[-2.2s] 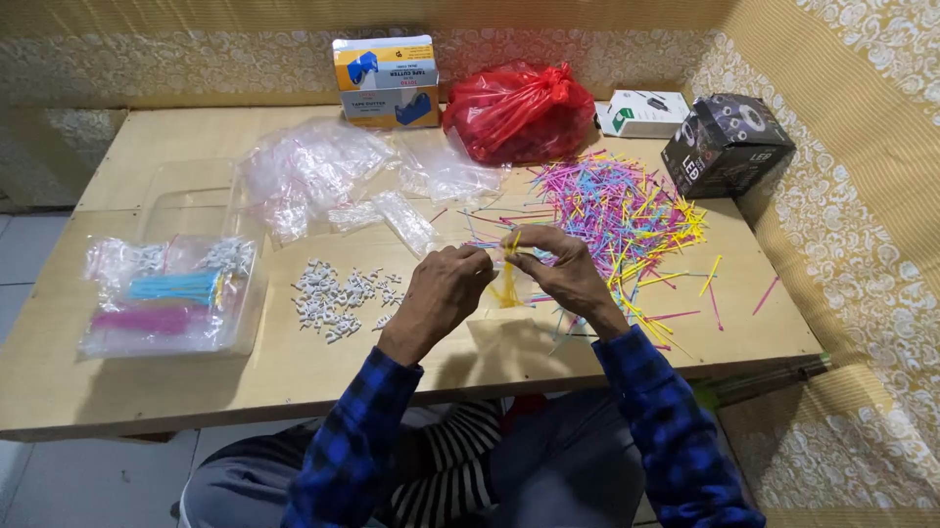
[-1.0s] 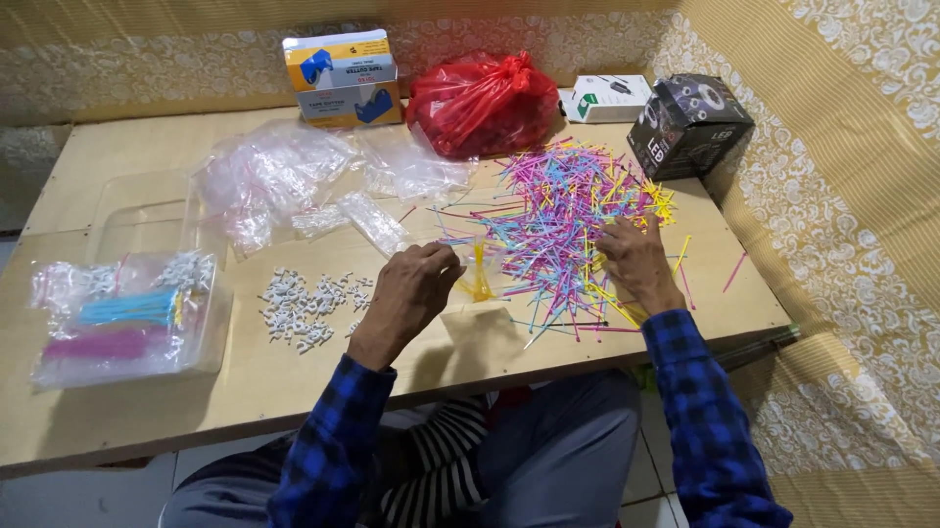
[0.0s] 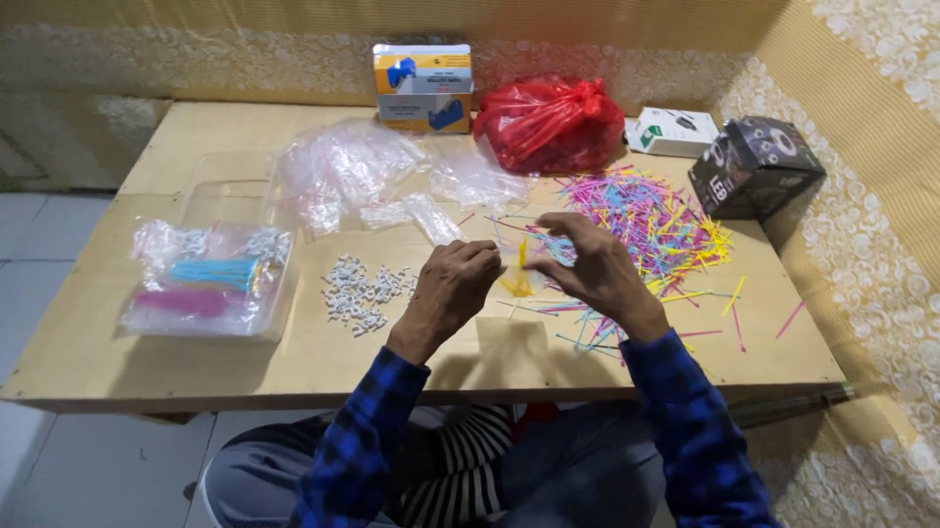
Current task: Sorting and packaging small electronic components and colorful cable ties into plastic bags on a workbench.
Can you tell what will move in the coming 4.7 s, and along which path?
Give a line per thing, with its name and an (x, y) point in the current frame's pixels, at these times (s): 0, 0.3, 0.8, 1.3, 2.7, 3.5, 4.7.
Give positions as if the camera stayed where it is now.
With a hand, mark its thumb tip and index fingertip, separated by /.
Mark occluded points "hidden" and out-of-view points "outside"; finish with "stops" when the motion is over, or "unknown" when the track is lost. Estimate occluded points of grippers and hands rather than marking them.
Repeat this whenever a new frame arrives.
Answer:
clear bag of yellow cable ties: (519, 273) (501, 282) (484, 231) (464, 240) (460, 254) (466, 239) (478, 247)
left hand: (499, 267)/(499, 269) (497, 272)/(494, 268) (464, 251)/(429, 212) (437, 228)/(438, 224) (438, 225)/(439, 225) (446, 238)/(442, 232) (467, 248)/(463, 239)
right hand: (527, 265)/(536, 221) (505, 276)/(507, 255) (497, 232)/(507, 228) (493, 237)/(499, 233) (468, 268)/(466, 253) (482, 246)/(491, 220) (498, 230)/(502, 214)

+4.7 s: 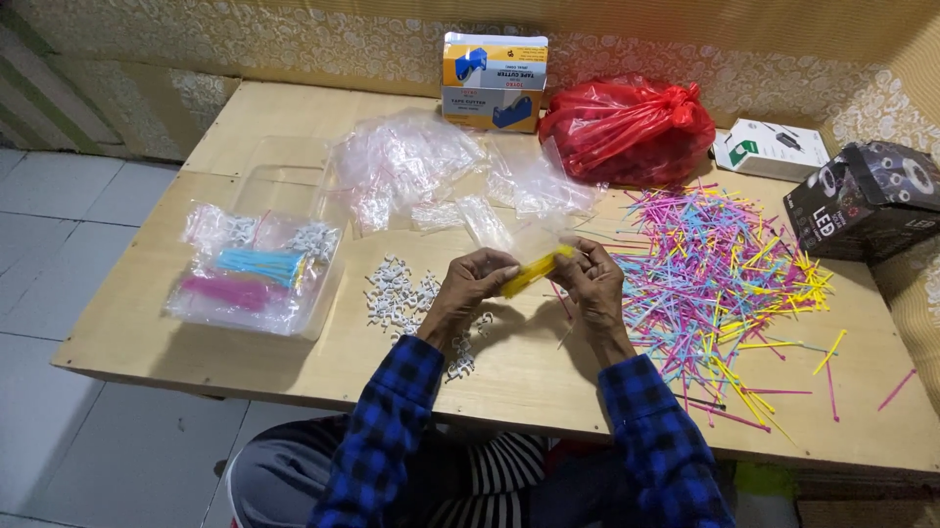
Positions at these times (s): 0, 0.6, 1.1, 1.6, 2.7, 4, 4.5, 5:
clear bag of yellow cable ties: (535, 270) (531, 277) (534, 280) (531, 273) (391, 265) (252, 272) stops
left hand: (523, 271)/(519, 260) (505, 253)/(503, 247) (505, 256)/(501, 254) (496, 251)/(493, 254) (347, 296)/(341, 297) (235, 305)/(209, 296) (226, 309)/(183, 291) (398, 276)/(400, 273)
right hand: (559, 252)/(565, 234) (532, 274)/(539, 252) (540, 268)/(538, 267) (535, 282)/(541, 251) (407, 261)/(412, 239) (279, 311)/(272, 270) (285, 315)/(274, 275) (404, 258)/(398, 248)

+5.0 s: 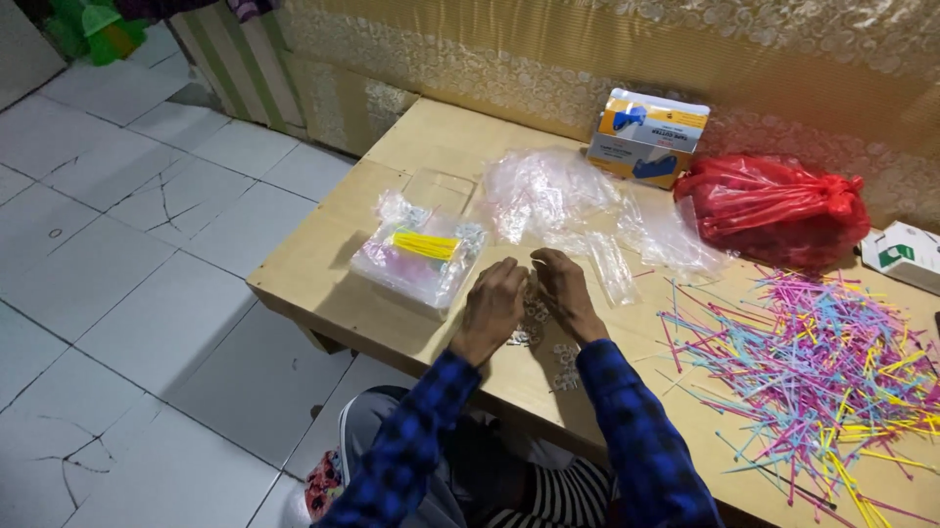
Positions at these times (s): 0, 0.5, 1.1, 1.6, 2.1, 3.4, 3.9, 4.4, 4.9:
small clear zip bag for white clips: hidden hidden (540, 240) (555, 244) (609, 256) (596, 252) (586, 256) (590, 274) (576, 281)
left hand: (526, 280)/(527, 279) (524, 272)/(518, 244) (522, 270)/(517, 242) (539, 256)/(534, 227) (595, 257)/(594, 260) (589, 260)/(589, 264) (580, 259)/(574, 267) (576, 281)/(598, 265) (563, 288)/(566, 287)
right hand: (531, 267)/(528, 256) (535, 251)/(526, 232) (542, 247)/(537, 248) (576, 249)/(573, 239) (629, 269)/(626, 264) (611, 265)/(606, 257) (590, 279)/(583, 268) (588, 277)/(580, 276) (584, 291)/(579, 284)

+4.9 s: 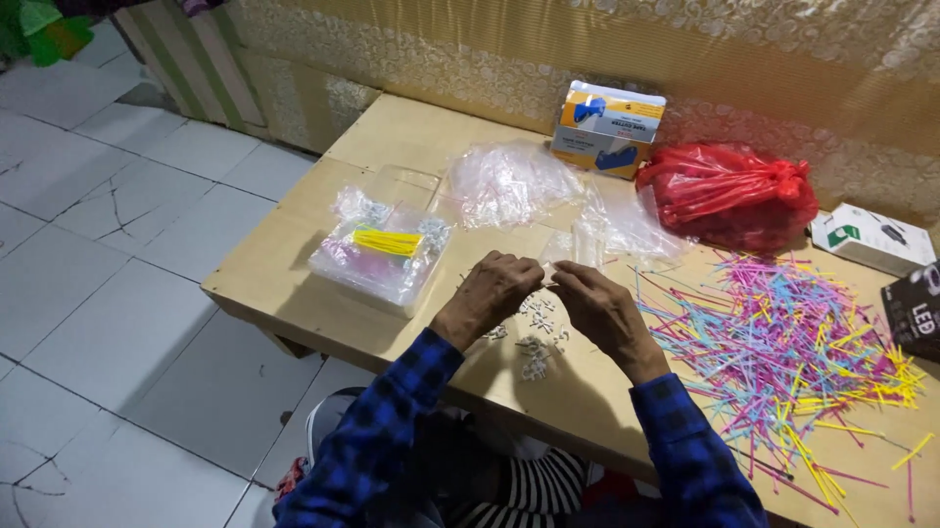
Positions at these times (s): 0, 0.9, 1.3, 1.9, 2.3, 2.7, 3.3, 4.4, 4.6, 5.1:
small clear zip bag for white clips: (545, 276) (489, 274) (481, 280) (501, 296) (512, 292) (513, 291) (502, 292) (500, 304) (503, 304) (513, 303)
left hand: (533, 283)/(536, 282) (478, 282)/(491, 275) (472, 290)/(476, 282) (499, 296)/(498, 285) (510, 299)/(508, 289) (513, 298)/(510, 286) (498, 287)/(496, 278) (502, 298)/(503, 291) (506, 300)/(505, 289) (518, 301)/(516, 288)
right hand: (552, 285)/(547, 279) (556, 321)/(556, 297) (508, 315)/(508, 290) (542, 291)/(542, 279) (517, 273)/(521, 261) (523, 282)/(522, 267) (552, 327)/(552, 300) (547, 327)/(532, 315) (549, 321)/(536, 309) (535, 291)/(531, 269)

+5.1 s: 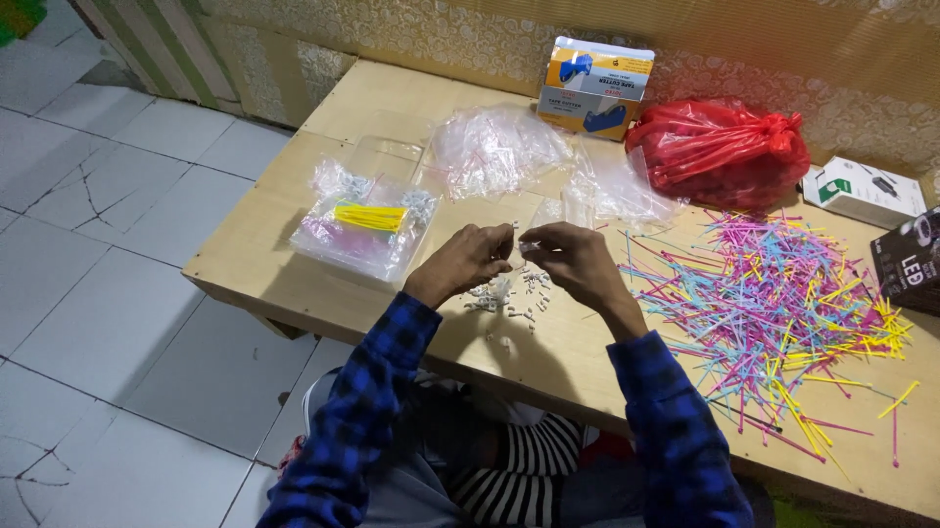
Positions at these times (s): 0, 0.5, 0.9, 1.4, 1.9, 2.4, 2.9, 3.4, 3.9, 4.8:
small clear zip bag for white clips: (504, 271) (504, 270) (494, 265) (500, 266) (505, 270) (506, 270) (492, 259) (491, 258) (494, 260) (517, 257)
left hand: (509, 269)/(506, 256) (506, 267)/(509, 259) (497, 259)/(493, 249) (501, 264)/(499, 253) (508, 263)/(507, 256) (503, 259)/(508, 253) (501, 242)/(489, 236) (499, 243)/(491, 239) (501, 251)/(497, 246) (520, 242)/(512, 234)
right hand: (526, 258)/(520, 236) (516, 250)/(512, 237) (555, 292)/(547, 265) (534, 276)/(532, 272) (515, 248)/(513, 229) (520, 242)/(512, 225) (529, 276)/(512, 272) (531, 278)/(525, 271) (531, 248)/(529, 234) (522, 256)/(526, 243)

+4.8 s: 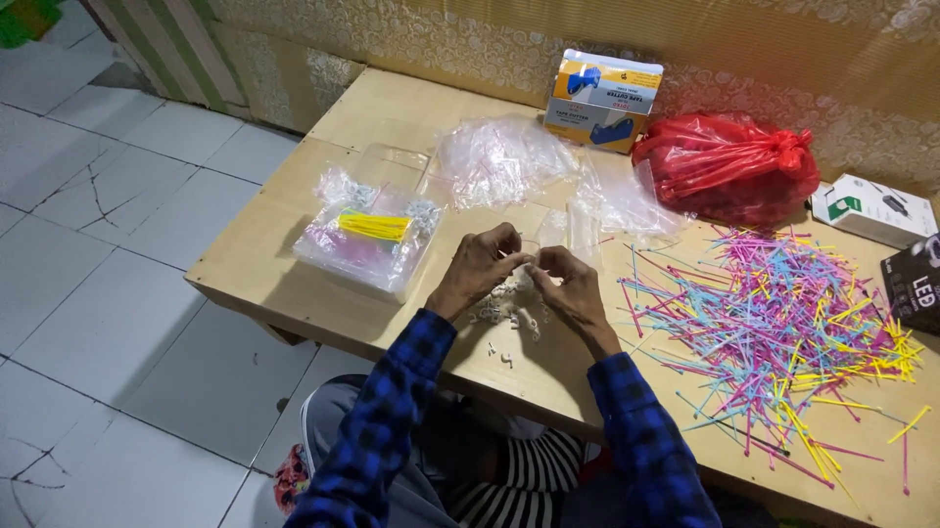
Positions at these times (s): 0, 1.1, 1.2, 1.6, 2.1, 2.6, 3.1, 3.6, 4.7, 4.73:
small clear zip bag for white clips: (523, 271) (530, 236) (529, 239) (532, 240) (534, 239) (534, 242) (478, 219) (377, 196) hidden hidden
left hand: (527, 256)/(518, 248) (539, 256)/(528, 226) (539, 253)/(528, 225) (543, 257)/(525, 226) (531, 246)/(521, 226) (537, 248)/(528, 233) (460, 217)/(449, 202) (362, 207)/(334, 193) (371, 215)/(370, 211) (372, 214)/(371, 210)
right hand: (528, 271)/(533, 257) (539, 251)/(548, 230) (536, 252)/(540, 239) (538, 251)/(539, 244) (538, 252)/(545, 239) (542, 257)/(548, 243) (491, 222)/(497, 204) (400, 193)/(405, 174) (392, 226)/(385, 210) (393, 225)/(388, 208)

